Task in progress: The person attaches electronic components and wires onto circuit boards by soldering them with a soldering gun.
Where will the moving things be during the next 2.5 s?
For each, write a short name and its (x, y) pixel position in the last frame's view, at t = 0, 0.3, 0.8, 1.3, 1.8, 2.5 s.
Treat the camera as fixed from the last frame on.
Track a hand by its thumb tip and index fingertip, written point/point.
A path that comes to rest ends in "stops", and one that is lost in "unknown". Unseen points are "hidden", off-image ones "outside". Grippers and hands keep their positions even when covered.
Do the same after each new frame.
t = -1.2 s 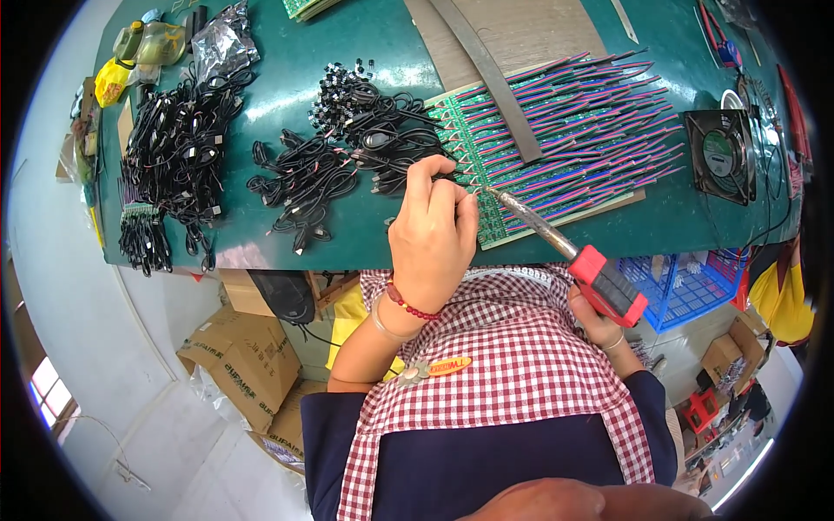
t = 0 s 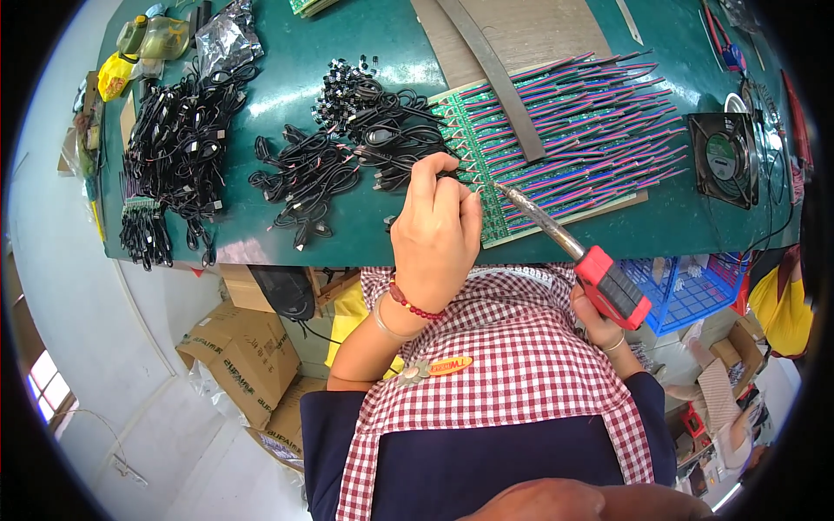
red and black soldering gun: (593, 267) (596, 269) (589, 272) (589, 272) (598, 270) (639, 247)
coiled black USB cable: (392, 223) (387, 224) (375, 206) (376, 204) (376, 202) (415, 216)
left hand: (469, 198)/(462, 195) (470, 199)/(463, 196) (460, 200)/(462, 192) (463, 196)/(464, 189) (462, 200)/(466, 190) (329, 186)/(323, 177)
right hand: (570, 305)/(574, 292) (571, 308)/(574, 296) (566, 310)/(569, 299) (566, 311)/(568, 301) (571, 311)/(572, 301) (610, 284)/(612, 248)

